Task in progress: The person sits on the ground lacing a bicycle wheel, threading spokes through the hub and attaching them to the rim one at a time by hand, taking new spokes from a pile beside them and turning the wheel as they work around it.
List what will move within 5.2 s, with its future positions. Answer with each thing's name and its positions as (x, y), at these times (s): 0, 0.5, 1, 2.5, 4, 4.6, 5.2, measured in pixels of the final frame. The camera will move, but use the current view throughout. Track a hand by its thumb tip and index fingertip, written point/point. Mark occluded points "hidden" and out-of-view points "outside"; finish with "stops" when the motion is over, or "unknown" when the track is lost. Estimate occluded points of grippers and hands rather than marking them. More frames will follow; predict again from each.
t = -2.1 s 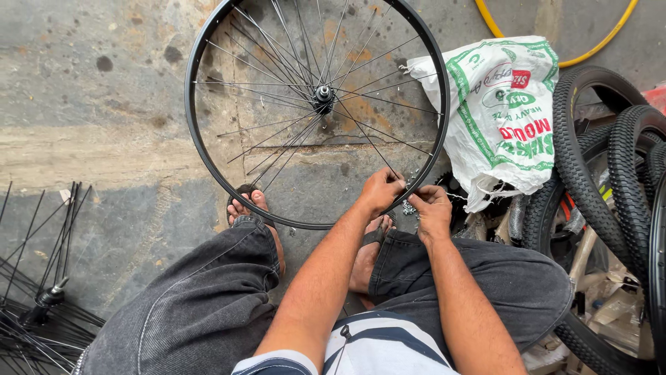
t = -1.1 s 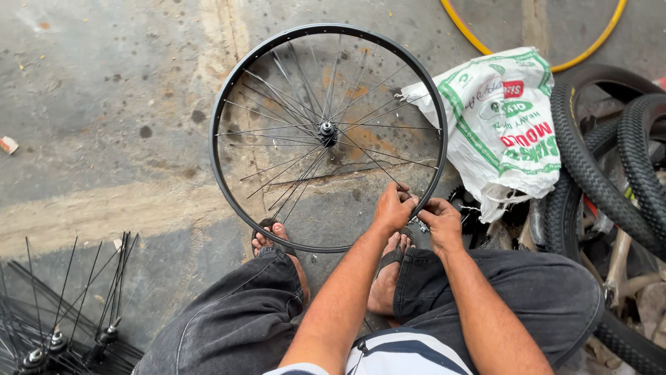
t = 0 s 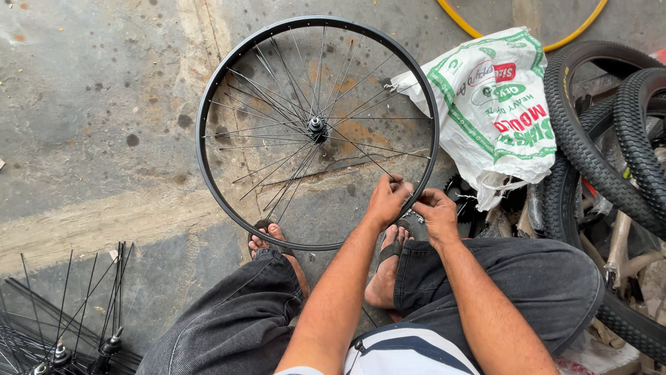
black spoked bicycle wheel without tire: (317, 130) (318, 130) (318, 126) (319, 117) (318, 117) (329, 140) (327, 134)
left hand: (409, 186)/(400, 179) (410, 192)/(395, 183) (411, 187)/(397, 178) (301, 114)/(297, 106) (288, 135)/(283, 142) (336, 198)/(326, 206) (390, 209)/(380, 211)
right hand: (409, 200)/(414, 192) (413, 203)/(415, 191) (420, 190)/(419, 185) (398, 179)/(403, 178) (391, 178)/(400, 174) (409, 195)/(422, 187) (412, 190)/(416, 180)

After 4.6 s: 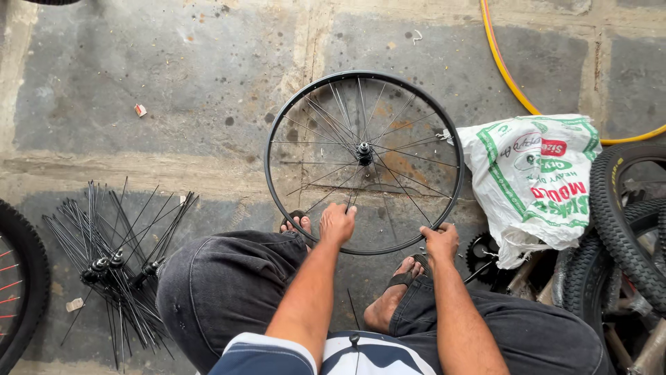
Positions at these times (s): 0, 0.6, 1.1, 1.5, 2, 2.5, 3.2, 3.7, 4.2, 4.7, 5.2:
black spoked bicycle wheel without tire: (364, 157) (365, 153) (357, 152) (358, 154) (357, 151) (357, 150) (360, 141) stops
left hand: (355, 205)/(346, 211) (401, 235)/(393, 235) (412, 223)/(411, 224) (412, 225)/(411, 227) (415, 222)/(414, 226) (415, 220)/(415, 223) (425, 200)/(418, 202) (427, 204)/(415, 205) (424, 207)/(414, 211) (425, 204)/(412, 205) (433, 201)/(415, 202)
right hand: (421, 226)/(436, 223) (423, 219)/(430, 213) (440, 232)/(439, 227) (429, 234)/(430, 233) (414, 229)/(416, 224) (412, 227)/(415, 223) (415, 205)/(425, 201) (419, 207)/(427, 208) (419, 216)/(424, 222) (420, 212)/(423, 216) (424, 199)/(424, 201)

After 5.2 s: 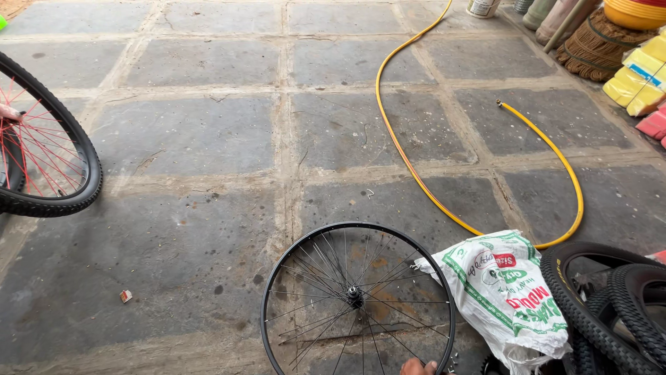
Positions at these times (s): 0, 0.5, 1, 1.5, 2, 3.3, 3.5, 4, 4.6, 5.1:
left hand: (446, 354)/(428, 360) (438, 363)/(425, 371) (400, 353)/(374, 346) outside outside (438, 372)/(425, 362) (437, 372)/(425, 363) (438, 374)/(424, 369) (432, 365)/(424, 369) (436, 374)/(424, 368)
right hand: (435, 353)/(435, 355) outside outside outside outside outside/(435, 370) stops

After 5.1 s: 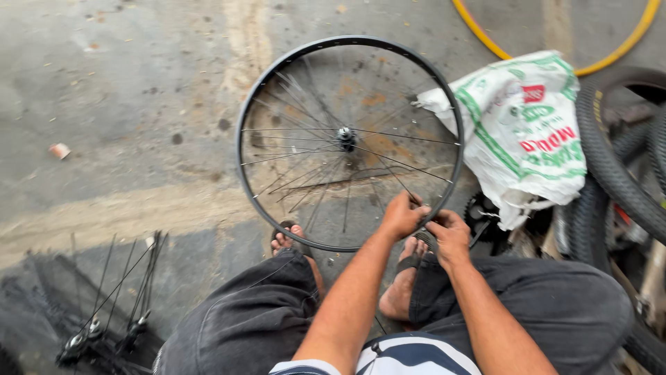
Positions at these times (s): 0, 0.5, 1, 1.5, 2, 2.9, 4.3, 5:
black spoked bicycle wheel without tire: (348, 141) (348, 140) (351, 136) (351, 132) (348, 138) (345, 150) (337, 150) (355, 170)
left hand: (429, 209)/(417, 202) (430, 209)/(418, 200) (382, 166)/(355, 162) (393, 146)/(376, 123) (384, 149)/(360, 126) (391, 189)/(393, 193) (324, 161)/(320, 166) (406, 223)/(398, 220)
right hand: (425, 217)/(430, 208) (440, 211)/(436, 209) (431, 201)/(433, 210) (429, 199)/(434, 206) (426, 207)/(429, 211) (397, 223)/(400, 223) (400, 220)/(396, 231) (404, 247)/(403, 242)

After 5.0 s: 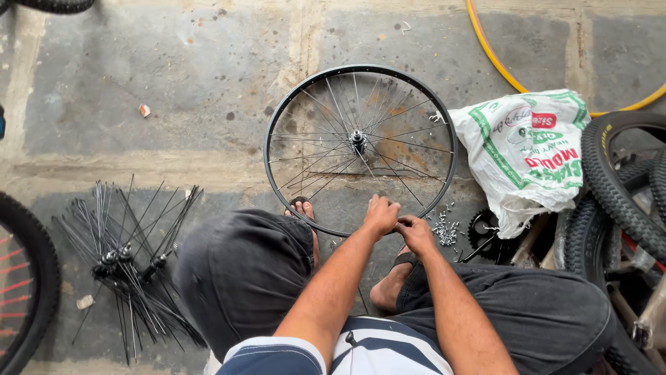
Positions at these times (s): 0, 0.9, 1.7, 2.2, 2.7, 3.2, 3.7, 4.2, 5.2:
left hand: (399, 203)/(394, 203) (409, 203)/(409, 207) (410, 208)/(407, 207) (409, 209)/(406, 207) (410, 207)/(408, 205) (415, 203)/(403, 192) (416, 193)/(399, 182) (416, 194)/(399, 184) (416, 199)/(401, 189)
right hand: (391, 219)/(392, 218) (421, 209)/(421, 206) (408, 211)/(416, 206) (407, 212)/(415, 207) (407, 210)/(416, 205) (413, 207)/(414, 203) (411, 202)/(414, 199) (411, 202)/(415, 199) (412, 208)/(418, 206)

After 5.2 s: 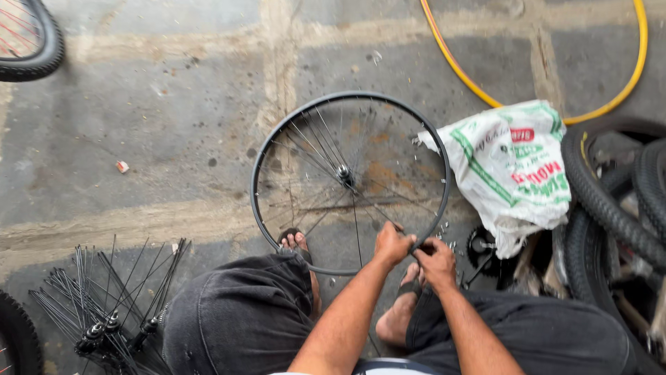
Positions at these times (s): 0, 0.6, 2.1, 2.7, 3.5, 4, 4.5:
left hand: (416, 236)/(399, 227) (414, 241)/(399, 237) (402, 250)/(398, 249) (412, 233)/(406, 232) (410, 238)/(404, 237) stops
right hand: (413, 248)/(420, 244) (415, 256)/(419, 250) (446, 221)/(445, 216) (443, 212)/(445, 214) (418, 269)/(418, 263) (416, 253)/(424, 249) (414, 252)/(422, 248)

